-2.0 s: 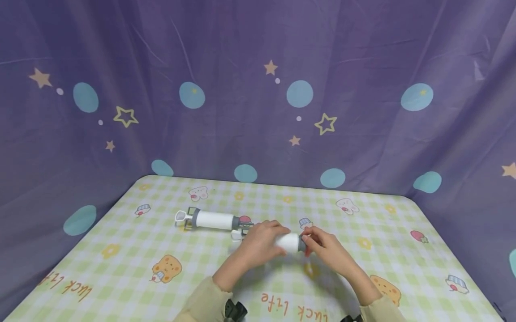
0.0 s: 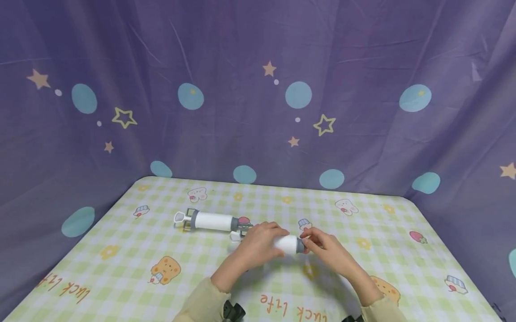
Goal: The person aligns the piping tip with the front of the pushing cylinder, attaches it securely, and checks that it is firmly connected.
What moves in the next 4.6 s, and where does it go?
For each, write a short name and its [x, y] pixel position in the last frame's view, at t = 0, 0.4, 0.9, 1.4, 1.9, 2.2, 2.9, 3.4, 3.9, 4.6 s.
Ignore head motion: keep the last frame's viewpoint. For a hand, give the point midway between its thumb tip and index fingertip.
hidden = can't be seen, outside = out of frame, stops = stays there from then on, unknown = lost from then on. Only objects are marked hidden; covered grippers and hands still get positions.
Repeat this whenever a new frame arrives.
right hand: [296, 237] [294, 241] [293, 242] [295, 238] [293, 242] [293, 243] [296, 244] [293, 249] stops

